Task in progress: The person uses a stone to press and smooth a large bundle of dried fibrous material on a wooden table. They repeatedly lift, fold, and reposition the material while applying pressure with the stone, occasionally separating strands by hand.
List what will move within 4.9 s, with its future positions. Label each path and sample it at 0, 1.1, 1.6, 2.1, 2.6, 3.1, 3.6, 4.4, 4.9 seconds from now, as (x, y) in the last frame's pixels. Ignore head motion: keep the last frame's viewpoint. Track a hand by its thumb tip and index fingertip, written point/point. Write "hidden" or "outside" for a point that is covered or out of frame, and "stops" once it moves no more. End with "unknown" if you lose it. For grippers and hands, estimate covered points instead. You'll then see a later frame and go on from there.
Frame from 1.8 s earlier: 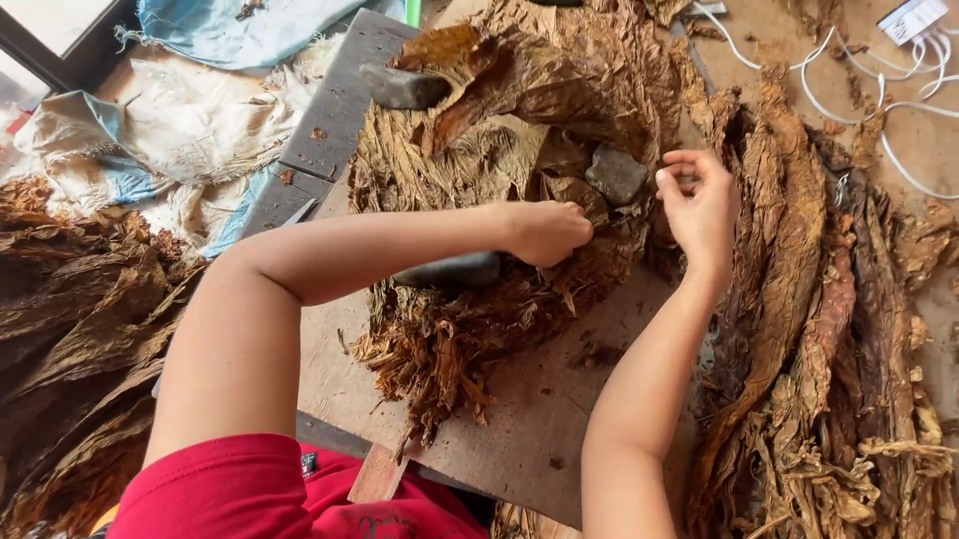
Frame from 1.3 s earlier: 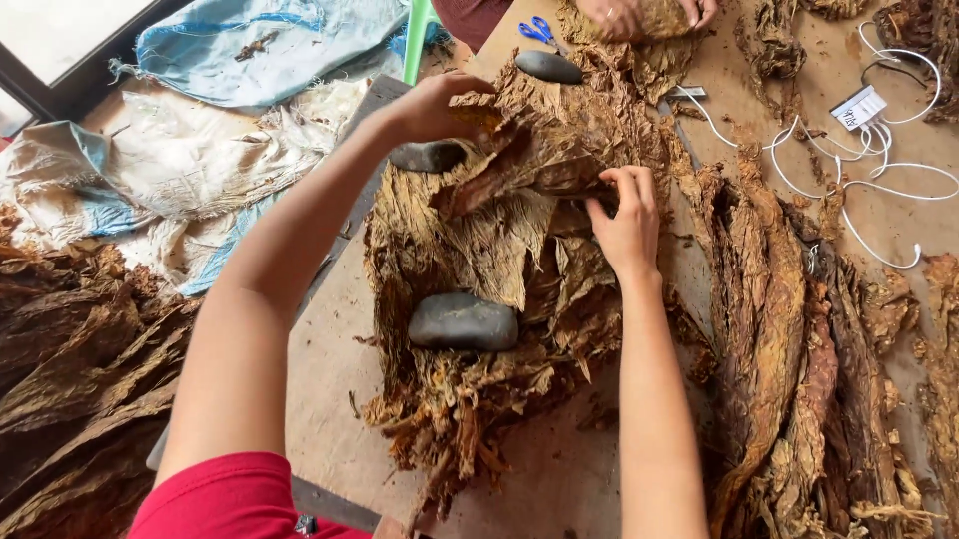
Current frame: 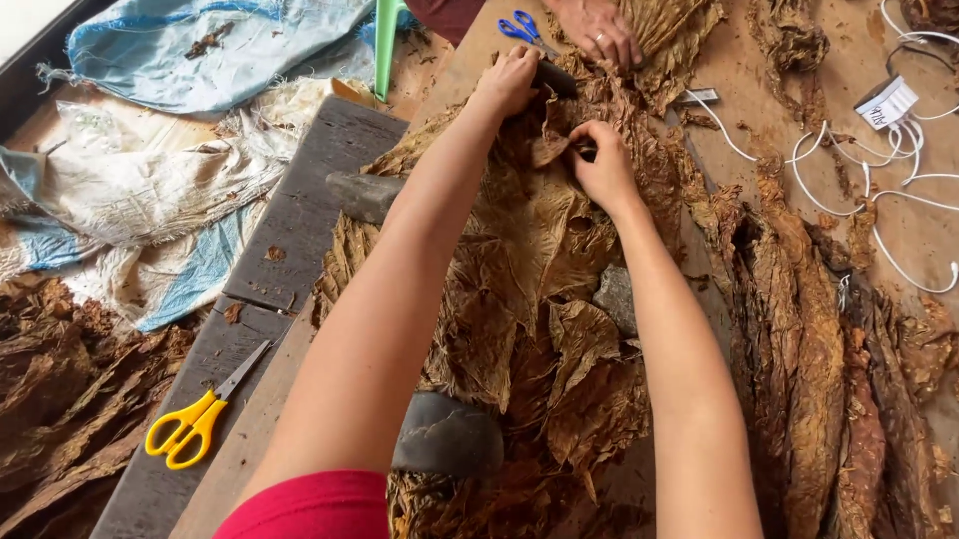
large smooth dark stone: (445, 436) (445, 436) (445, 436) (445, 436) (445, 436) (445, 436) (445, 436) (445, 436) (424, 428)
angular oblong gray stone: (367, 195) (367, 195) (367, 195) (367, 195) (367, 195) (367, 195) (359, 206) (432, 139) (452, 144)
smooth oval dark stone: (551, 76) (608, 126) (598, 167) (609, 105) (591, 98) stops
broad tan tobacco leaf: (536, 240) hidden (549, 222) (516, 225) (509, 216) (496, 228) (518, 229) (506, 238) (468, 253)
left hand: (541, 92)/(535, 60) (582, 141)/(598, 92) (582, 175)/(600, 135) (587, 85)/(602, 74) (518, 113)/(516, 84) (446, 87)/(404, 88) (442, 112)/(430, 105) (405, 129)/(396, 122) (326, 368)/(376, 348)

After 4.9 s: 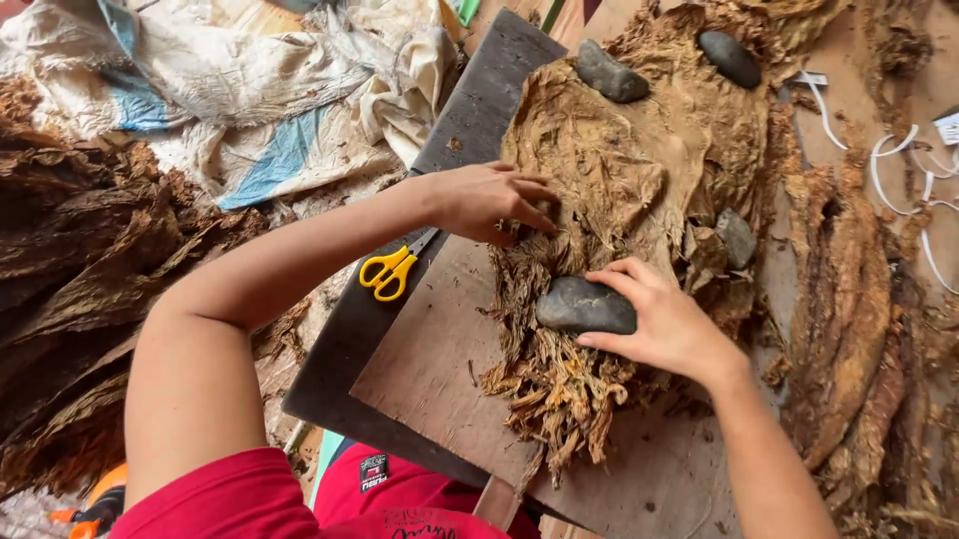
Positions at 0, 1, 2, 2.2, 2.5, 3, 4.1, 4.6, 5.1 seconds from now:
large smooth dark stone: (586, 307) (536, 187) (548, 198) stops
broad tan tobacco leaf: (637, 172) (633, 167) (616, 156) stops
golden-brown tobacco leaf with a long stem: hidden hidden hidden hidden hidden hidden (907, 412) (699, 273) (713, 245)
left hand: (514, 245)/(560, 236) (473, 288)/(481, 286) (574, 390)/(604, 388) (674, 288)/(706, 243) (687, 332)/(710, 279) (664, 332)/(690, 302) (698, 331)/(704, 296) (709, 248)/(714, 198) (667, 252)/(681, 222)
right hand: (585, 346)/(591, 284) (525, 223)/(550, 174) (625, 375)/(612, 350) (632, 416)/(611, 371) (745, 390)/(703, 308) (677, 321)/(687, 281) outside (676, 404)/(689, 336) (701, 271)/(767, 227)

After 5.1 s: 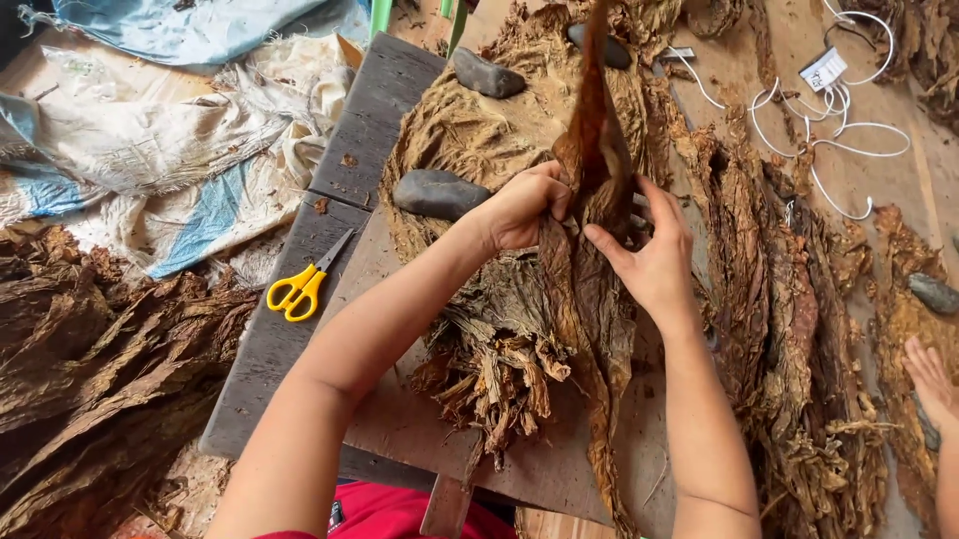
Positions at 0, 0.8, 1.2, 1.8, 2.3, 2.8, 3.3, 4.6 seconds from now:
golden-brown tobacco leaf with a long stem: (596, 202) (604, 228) (679, 230) (634, 192) (626, 138) (625, 159) (674, 66) (545, 92)
left hand: (561, 218)/(569, 189) (593, 236)/(612, 191) (590, 135)/(617, 109) (584, 119)/(579, 37) (555, 55)/(579, 75) (518, 42)/(542, 40) (606, 221)/(651, 196) (581, 179)/(568, 176)
right hand: (585, 225)/(636, 175) (657, 204)/(633, 205) (824, 206)/(803, 180) (645, 211)/(689, 133) (755, 87)/(744, 78) (792, 70)/(780, 82) unknown

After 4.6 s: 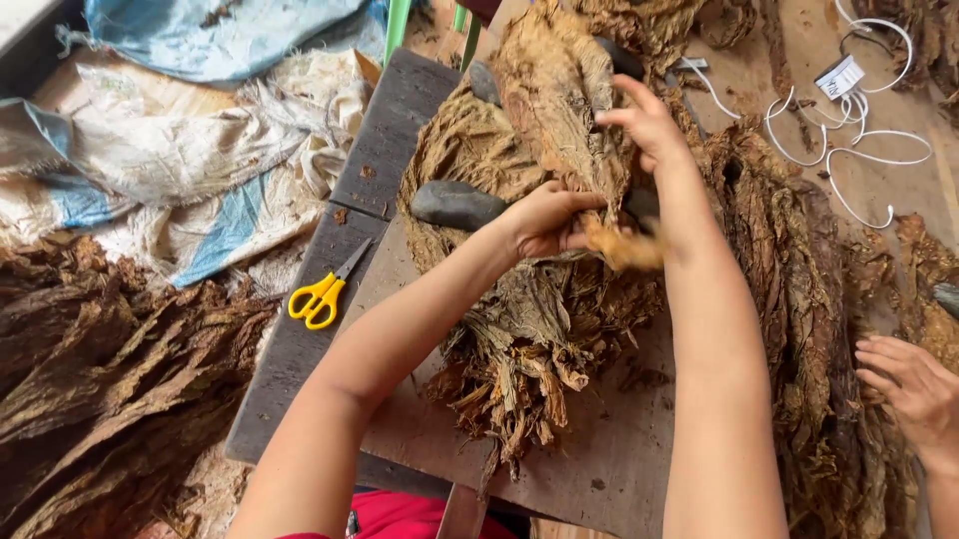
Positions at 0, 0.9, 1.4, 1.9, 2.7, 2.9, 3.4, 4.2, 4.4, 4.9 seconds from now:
golden-brown tobacco leaf with a long stem: (566, 112) (607, 162) (622, 170) (624, 187) (604, 182) (603, 181) (598, 179) (628, 193) (626, 185) (609, 193)
left hand: (603, 199)/(589, 196) (580, 216)/(595, 200) (556, 219)/(564, 200) (578, 229)/(595, 209) (519, 212)/(536, 211) (533, 192)/(540, 180) (524, 176)/(522, 145) (573, 229)/(564, 179) (587, 272)/(601, 217) (562, 272)/(583, 237)
right hand: (600, 108)/(617, 75) (613, 223)/(620, 176) (631, 244)/(637, 211) (625, 255)/(626, 219) (613, 270)/(612, 238) (613, 269)/(614, 238) (607, 266)/(608, 235) (648, 227)/(665, 195) (666, 234)/(645, 196) (623, 305)/(623, 260)

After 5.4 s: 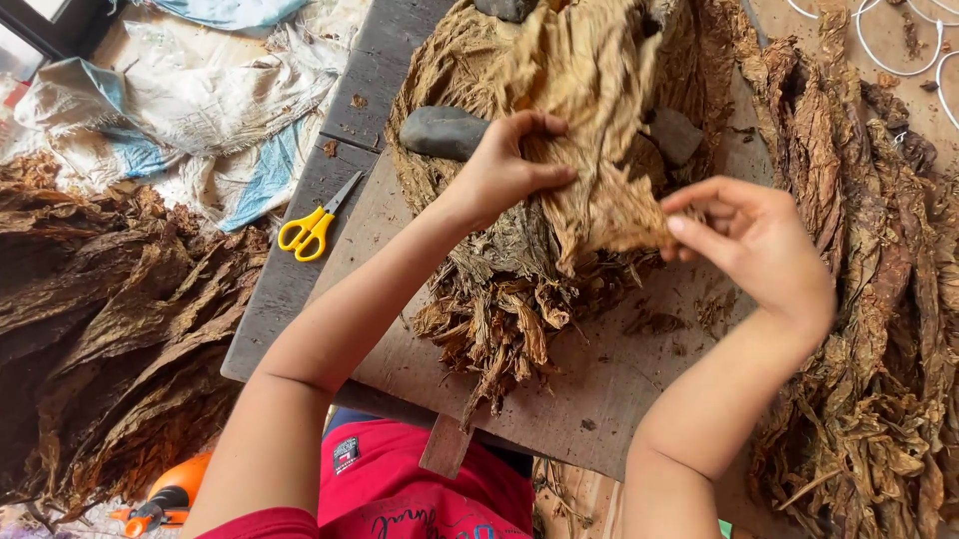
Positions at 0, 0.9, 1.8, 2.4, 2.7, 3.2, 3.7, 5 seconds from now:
large smooth dark stone: (445, 133) (422, 119) (539, 226) (530, 240) stops
angular oblong gray stone: (503, 6) (503, 6) (503, 6) (503, 6) (503, 6) (503, 6) (503, 6) (521, 49)
golden-brown tobacco leaf with a long stem: (592, 97) (594, 61) (549, 100) (585, 58) (598, 47) (577, 65) (560, 83) (536, 79)
left hand: (571, 176)/(566, 139) (576, 234)/(566, 182) (513, 250)/(521, 197) (531, 44)/(524, 61) (546, 20)/(534, 26) (515, 27)/(526, 14) (493, 84)/(510, 43) (472, 90)/(493, 12)
right hand: (674, 232)/(663, 211) (455, 144)/(470, 123) (556, 252)/(556, 210) (573, 53)/outside (555, 84)/(575, 41) (544, 81)/(582, 44) (562, 33)/(591, 14) (528, 69)/(530, 30)

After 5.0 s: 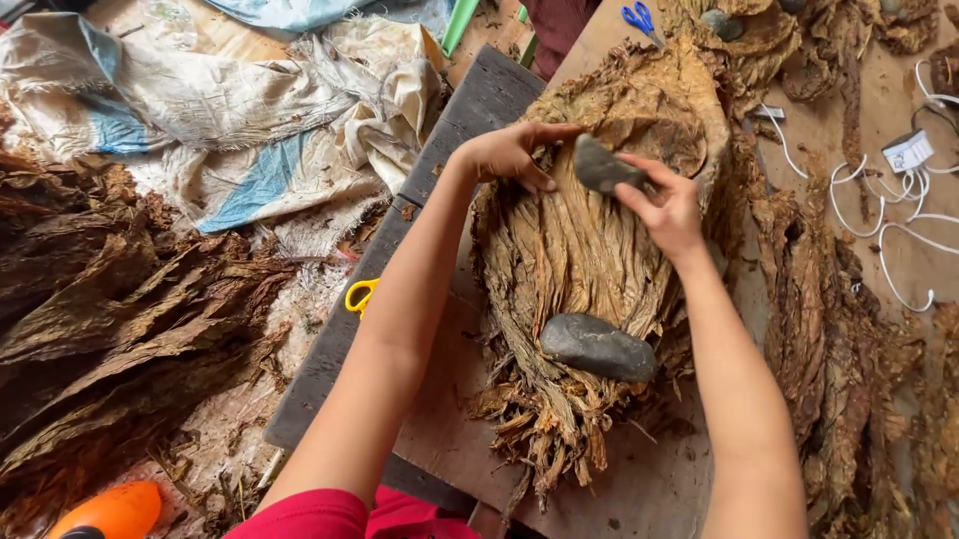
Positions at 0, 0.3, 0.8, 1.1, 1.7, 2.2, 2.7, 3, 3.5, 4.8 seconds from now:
rough gray-green stone: (724, 269) (724, 269) (724, 269) (724, 269) hidden hidden hidden (751, 318) (704, 311) (705, 301)
angular oblong gray stone: (608, 168) (573, 179) stops
golden-brown tobacco leaf with a long stem: (614, 195) (616, 192) (628, 181) (639, 180) (675, 204) (726, 197) (672, 209) (670, 199) (650, 189) (668, 169)
left hand: (555, 190)/(584, 126) (539, 192)/(566, 137) (679, 232)/(676, 190) (670, 267)/(665, 210) (680, 257)/(675, 211) (697, 284)/(716, 270) (748, 376)/(766, 375) (729, 346)/(751, 319) (678, 327)/(711, 305) (707, 102)/(683, 43)
right hand: (612, 187)/(620, 154) (577, 199)/(594, 162) (700, 180)/(705, 175) (710, 179)/(705, 179) (772, 207)/(775, 216) (806, 176)/(817, 155) (758, 272)/(788, 226) (734, 314)/(760, 258) (719, 332)/(730, 263) (834, 19)/(854, 5)

